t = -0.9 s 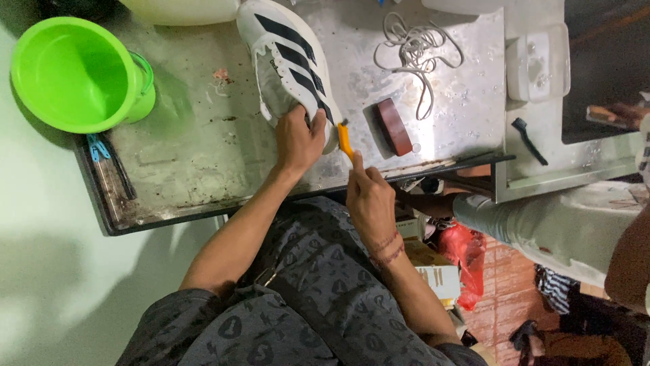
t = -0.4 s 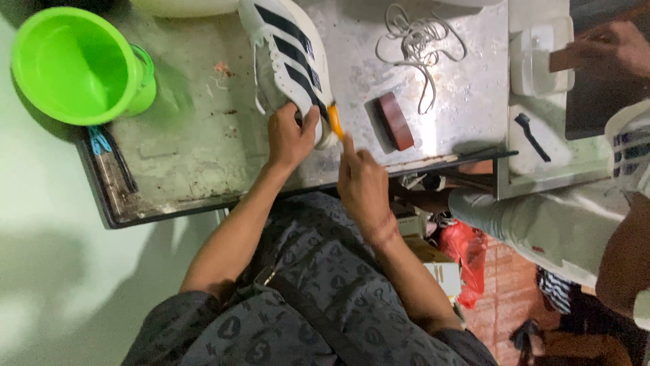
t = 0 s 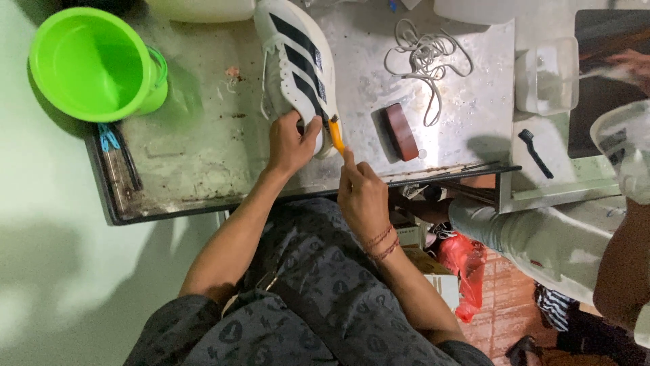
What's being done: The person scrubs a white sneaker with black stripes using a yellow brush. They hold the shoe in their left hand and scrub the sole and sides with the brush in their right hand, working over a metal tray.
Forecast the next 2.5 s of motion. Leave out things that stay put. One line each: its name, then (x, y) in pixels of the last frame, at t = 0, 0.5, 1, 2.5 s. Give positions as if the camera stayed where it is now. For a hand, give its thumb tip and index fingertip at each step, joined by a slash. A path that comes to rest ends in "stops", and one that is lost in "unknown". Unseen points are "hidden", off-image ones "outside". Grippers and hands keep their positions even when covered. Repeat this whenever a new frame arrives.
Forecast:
yellow brush: (337, 137) (330, 95) (330, 92) (337, 147)
right hand: (345, 170)/(345, 151) (337, 130)/(338, 109) (337, 131)/(338, 110) (347, 176)/(345, 159)

